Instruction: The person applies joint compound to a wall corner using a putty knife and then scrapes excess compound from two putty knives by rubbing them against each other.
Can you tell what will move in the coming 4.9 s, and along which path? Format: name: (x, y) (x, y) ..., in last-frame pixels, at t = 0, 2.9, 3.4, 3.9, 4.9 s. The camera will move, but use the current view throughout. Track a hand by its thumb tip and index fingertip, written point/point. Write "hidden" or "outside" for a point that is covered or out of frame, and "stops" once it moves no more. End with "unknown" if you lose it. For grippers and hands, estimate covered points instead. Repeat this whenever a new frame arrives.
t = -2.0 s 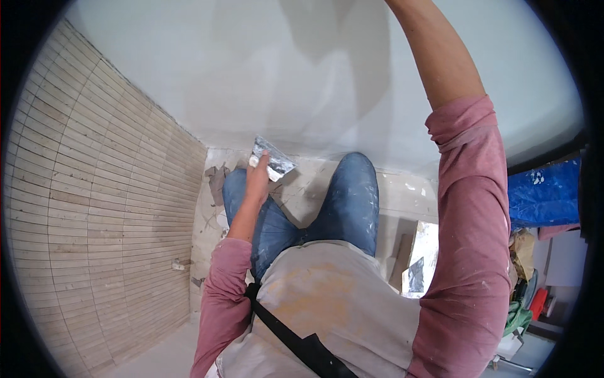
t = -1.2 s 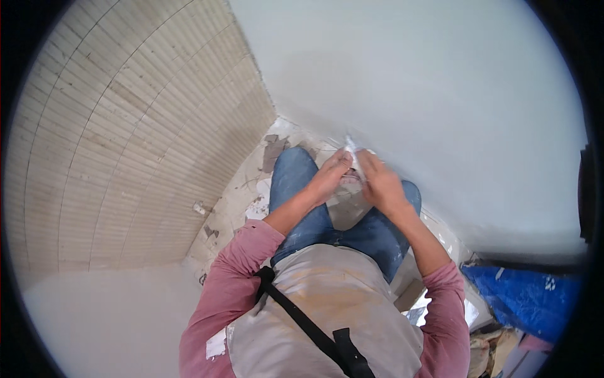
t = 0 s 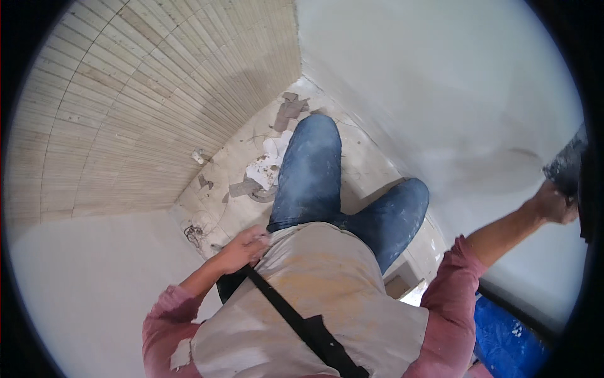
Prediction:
wide steel putty knife: (567, 168) (387, 153) (393, 162) (391, 169) (428, 195)
right hand: (577, 180)/(579, 163) (376, 151)/(381, 153) (397, 154)/(399, 160) (399, 165)/(399, 169) (434, 199)/(433, 203)

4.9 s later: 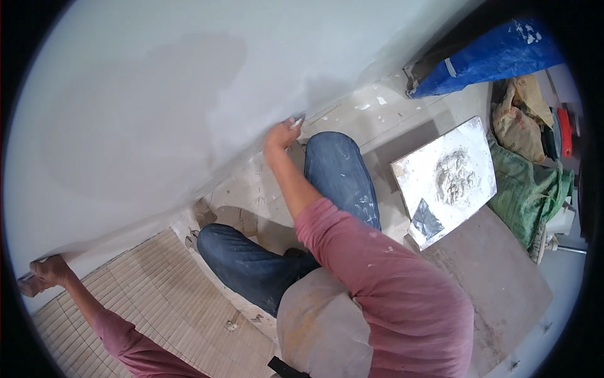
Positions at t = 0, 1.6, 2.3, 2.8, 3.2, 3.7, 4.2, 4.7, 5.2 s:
wide steel putty knife: (293, 122) (322, 115) (223, 172) (230, 141) (291, 135) (441, 159) (523, 239) (513, 228) (509, 220)
wide steel putty knife: (425, 221) (425, 221) (425, 221) (425, 221) (425, 221) (425, 221) (427, 219) (426, 217) (424, 189)
left hand: (39, 242)/(34, 252) (44, 250)/(42, 253) (35, 236)/(33, 241) (59, 235)/(41, 254) (98, 201)/(77, 224) (149, 179)/(119, 195) (420, 226)/(407, 217) (415, 219)/(411, 218) (410, 176)/(408, 170)
right hand: (298, 115)/(306, 111) (316, 106)/(315, 105) (222, 166)/(221, 163) (236, 133)/(226, 126) (320, 127)/(295, 119) (470, 173)/(450, 148) (529, 251)/(530, 234) (519, 240)/(518, 224) (516, 231)/(513, 214)

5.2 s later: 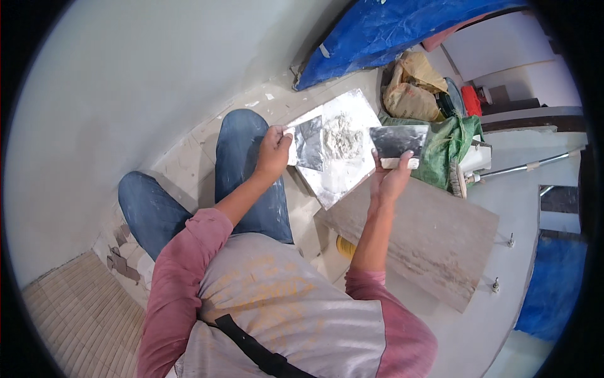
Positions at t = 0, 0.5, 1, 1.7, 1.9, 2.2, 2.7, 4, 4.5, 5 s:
wide steel putty knife: (398, 145) (220, 146) (179, 109) (129, 220) (120, 227) (122, 206) (127, 186) (144, 182) (141, 136) (148, 202)
wide steel putty knife: (306, 144) (198, 126) (148, 180) (114, 171) (115, 165) (129, 163) (118, 185) (132, 193) (147, 199) (140, 179)
left hand: (289, 134)/(287, 131) (179, 130)/(188, 126) (127, 172)/(133, 161) (111, 169)/(124, 160) (111, 166)/(131, 155) (124, 169)/(136, 152) (127, 181)/(134, 172) (144, 183)/(155, 185) (151, 189)/(160, 198) (169, 194)/(176, 175)
right hand: (409, 150)/(402, 140) (234, 163)/(217, 140) (177, 93)/(169, 97) (150, 218)/(126, 216) (141, 241)/(118, 253) (141, 223)/(115, 226) (150, 201)/(119, 207) (170, 200)/(138, 203) (172, 151)/(131, 152) (171, 209)/(146, 219)

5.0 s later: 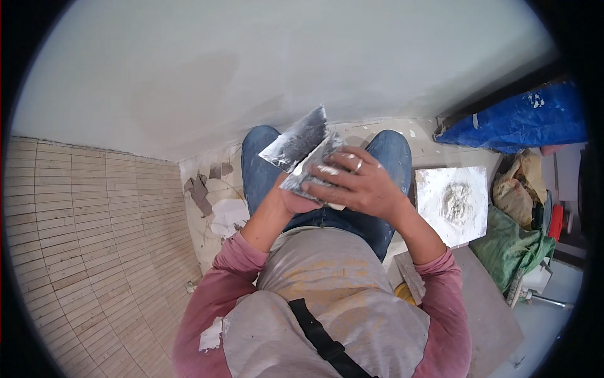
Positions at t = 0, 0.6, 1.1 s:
wide steel putty knife: (316, 167) (341, 116) (316, 135)
wide steel putty knife: (296, 141) (304, 152) (301, 164)
left hand: (326, 170)/(337, 159) (322, 154)/(323, 160) (317, 155)/(325, 159)
right hand: (331, 186)/(308, 180) (354, 142)/(336, 116) (327, 162)/(306, 142)

